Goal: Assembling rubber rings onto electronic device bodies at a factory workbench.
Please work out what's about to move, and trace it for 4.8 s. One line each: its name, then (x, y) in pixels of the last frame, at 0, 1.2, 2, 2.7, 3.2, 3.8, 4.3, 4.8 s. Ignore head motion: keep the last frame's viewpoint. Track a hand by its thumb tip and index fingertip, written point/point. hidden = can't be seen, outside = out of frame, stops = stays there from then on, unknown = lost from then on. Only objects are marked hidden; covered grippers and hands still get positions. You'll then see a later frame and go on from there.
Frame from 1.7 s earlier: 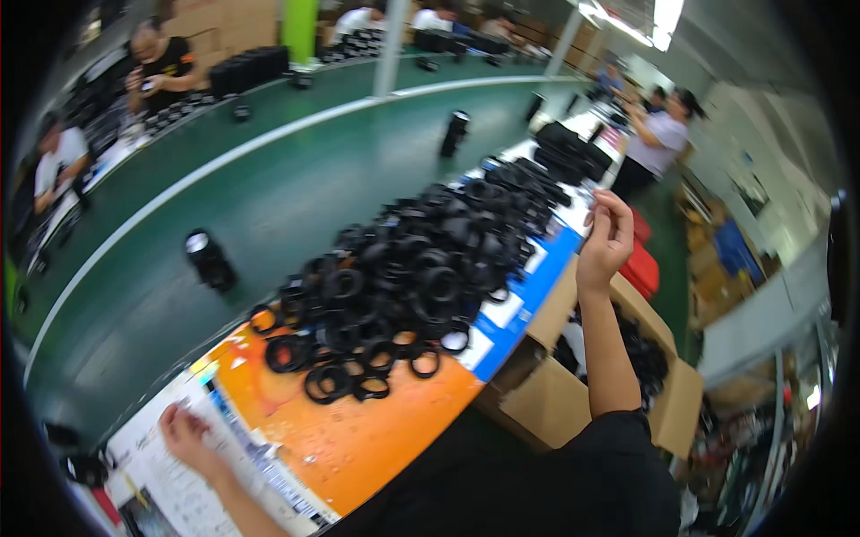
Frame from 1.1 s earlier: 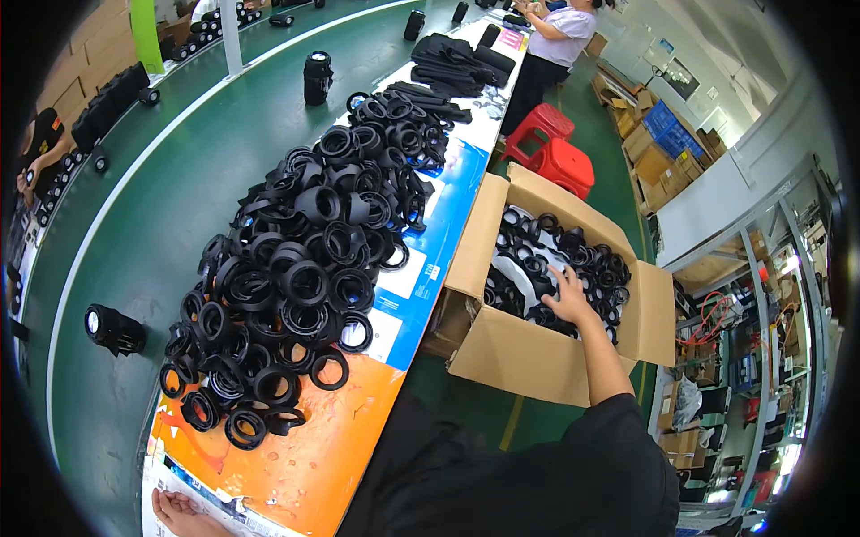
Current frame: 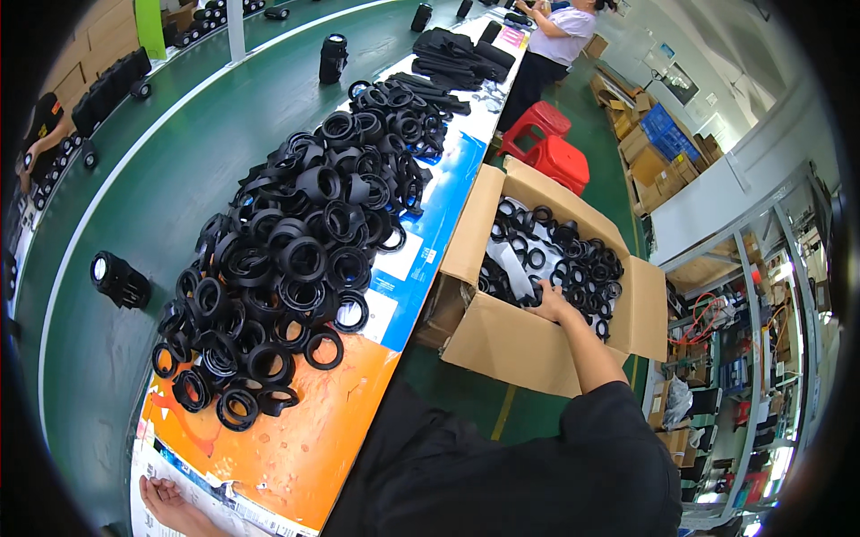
handful of black rubber rings: (535, 291) (562, 274) (274, 158) (234, 261) hidden hidden hidden hidden
left hand: (149, 483)/(145, 474) (147, 484)/(142, 475) (156, 469)/(154, 463) (157, 466)/(154, 460) (158, 462)/(155, 456) unknown
right hand: (521, 316)/(538, 281) (558, 256)/(578, 242) (294, 198)/(253, 146) (275, 274)/(221, 259) (203, 305)/(199, 271) (237, 503)/(231, 500) (231, 504)/(220, 501) (193, 456)/(157, 404)

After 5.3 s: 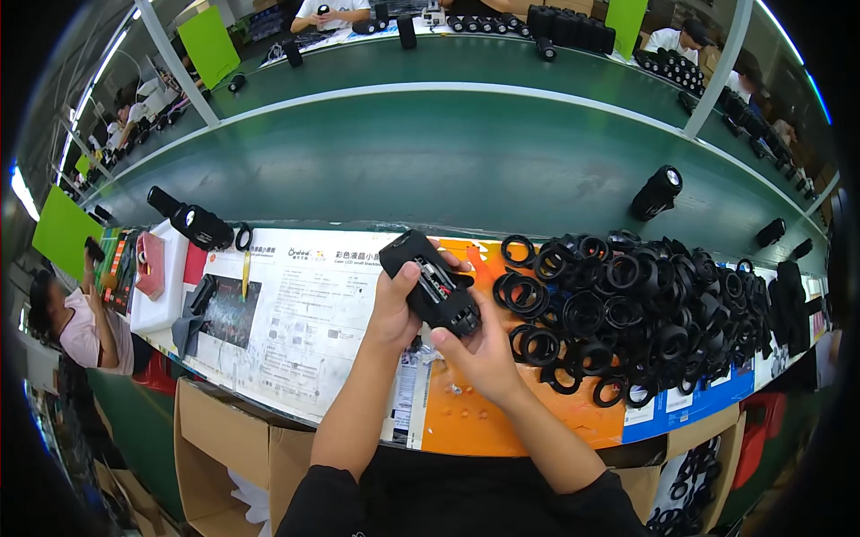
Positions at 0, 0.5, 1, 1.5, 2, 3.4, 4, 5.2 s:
black cylindrical speaker: (430, 283) (422, 289) (405, 291) (408, 295) (411, 292) (421, 298) stops
black rubber ring: (517, 250) (517, 250) (517, 250) (517, 250) (517, 250) (517, 250) (522, 251) (468, 235)
left hand: (413, 264)/(435, 242) (421, 274)/(433, 246) (379, 282)/(409, 234) (407, 299)/(421, 249) (419, 291)/(426, 251) (429, 299)/(441, 257) (452, 291)/(448, 253) (454, 288)/(453, 252)
right hand: (441, 328)/(459, 288) (427, 341)/(449, 293) (417, 351)/(448, 295) (417, 355)/(443, 298) (415, 352)/(443, 298) (422, 345)/(449, 295) (529, 249)/(522, 245) (479, 245)/(479, 240)

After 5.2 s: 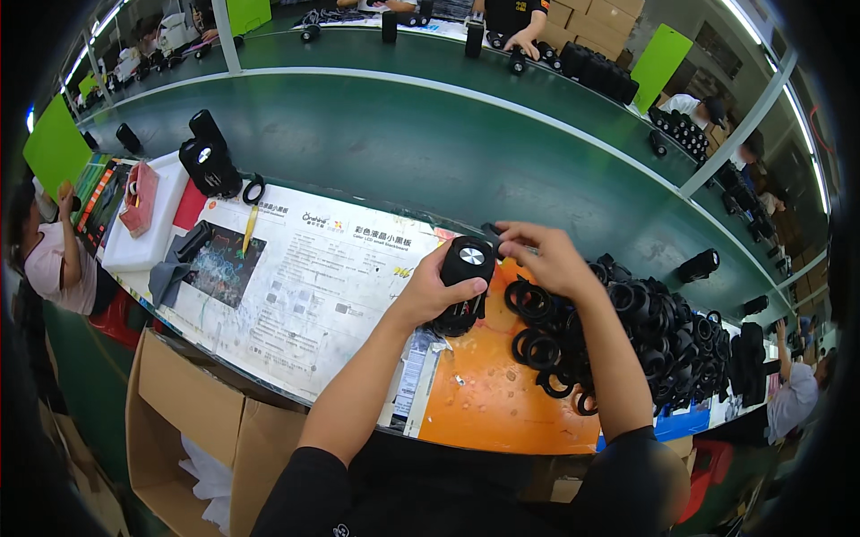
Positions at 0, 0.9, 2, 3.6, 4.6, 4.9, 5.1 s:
black cylindrical speaker: (461, 285) (469, 289) (473, 290) (483, 296) (449, 269) (442, 261) (438, 248)
black rubber ring: (494, 238) (482, 262) (488, 261) (495, 271) (443, 227) (431, 219) (422, 213)
left hand: (483, 282)/(481, 250) (497, 297)/(490, 253) (500, 292)/(492, 244) (510, 310)/(503, 253) (430, 249)/(458, 226) (423, 243)/(450, 221) (423, 231)/(445, 214)
right hand: (505, 248)/(503, 244) (500, 266)/(502, 267) (514, 279)/(478, 259) (479, 233)/(473, 253) (480, 271)/(477, 248) (478, 266)/(461, 253) (479, 266)/(464, 256)

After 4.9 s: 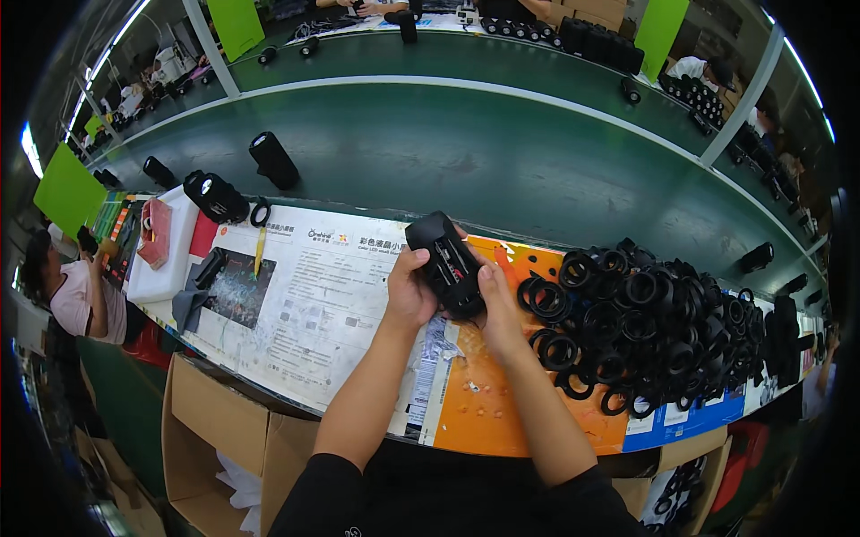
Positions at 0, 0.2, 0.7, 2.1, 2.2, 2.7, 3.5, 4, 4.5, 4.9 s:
black cylindrical speaker: (446, 264) (439, 254) (452, 225) (609, 196) stops
black cylindrical speaker: (274, 161) (274, 161) (274, 161) (274, 161) (274, 161) (326, 160) (462, 275) (499, 290) (466, 286) (491, 298)
left hand: (421, 250)/(450, 222) (420, 237)/(444, 216) (459, 238)/(482, 226) (405, 220)/(407, 218) (393, 211)/(387, 207) (338, 145)/(297, 137) (387, 230)/(419, 197) (430, 263)/(454, 229) (440, 269)/(450, 238) (466, 285)/(468, 249)
right hand: (484, 267)/(467, 253) (486, 266)/(471, 256) (497, 233)/(510, 203) (437, 335)/(441, 329) (436, 334)/(441, 326) (431, 329)/(434, 315) (442, 325)/(462, 273) (444, 323)/(472, 280) (434, 331)/(463, 290) (442, 331)/(471, 288)

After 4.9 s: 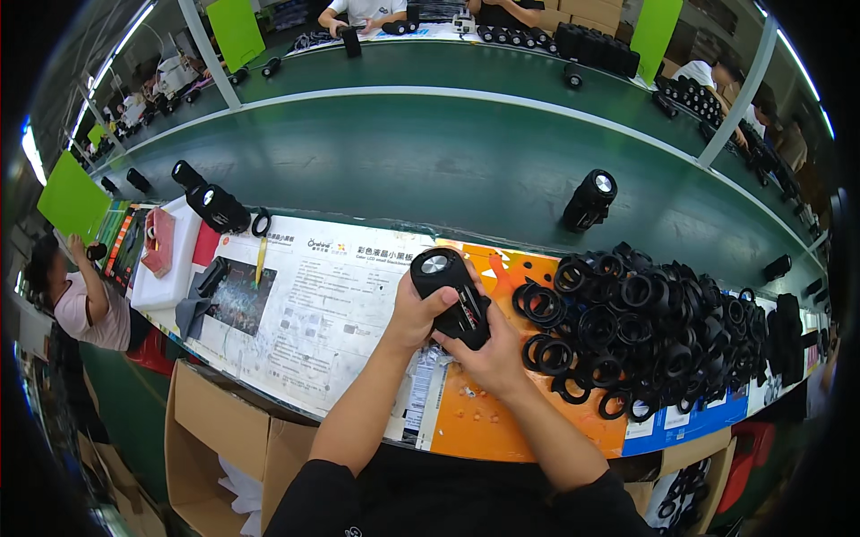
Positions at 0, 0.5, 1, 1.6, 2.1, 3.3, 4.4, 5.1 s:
black rubber ring: hidden hidden hidden hidden hidden (533, 293) (468, 275) (466, 281)
left hand: (458, 291)/(461, 256) (400, 275)/(441, 244) (445, 291)/(457, 255) (446, 292)/(459, 258) (454, 298)/(466, 264) (450, 277)/(464, 259) (487, 314)/(483, 268) (484, 310)/(486, 268)
right hand: (437, 337)/(466, 295) (431, 341)/(463, 288) (438, 339)/(467, 293) (438, 341)/(466, 298) (439, 343)/(473, 294) (541, 298)/(542, 279) (482, 269)/(484, 269) (484, 294)/(492, 285)

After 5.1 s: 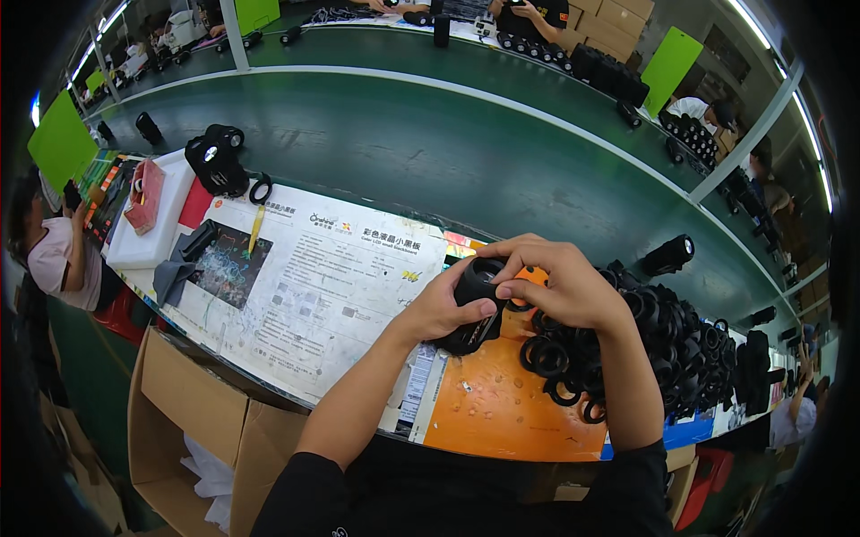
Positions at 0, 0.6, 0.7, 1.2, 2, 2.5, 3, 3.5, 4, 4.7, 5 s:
black cylindrical speaker: (472, 307) (475, 308) (475, 308) (475, 309) (482, 315) (484, 315) (465, 300) (440, 271) (462, 269) (494, 220) (511, 192)
black rubber ring: (486, 277) (488, 278) (488, 278) (489, 281) hidden hidden (474, 266) (426, 229) (453, 230) hidden hidden
left hand: (497, 307)/(495, 268) (499, 309)/(497, 259) (498, 310)/(497, 259) (501, 311)/(496, 259) (511, 326)/(503, 267) (510, 326)/(506, 270) (475, 283)/(485, 267) (393, 221)/(449, 227) (466, 271)/(453, 225) (458, 246)/(465, 236) (464, 250)/(469, 242)
right hand: (503, 291)/(510, 284) (506, 296)/(513, 289) (509, 296)/(514, 289) (513, 298)/(476, 274) (468, 253)/(469, 271) (472, 253)/(474, 269) (500, 240)/(471, 245) (481, 279)/(466, 261) (499, 275)/(458, 278) (497, 233)/(528, 202) (504, 182)/(518, 150)

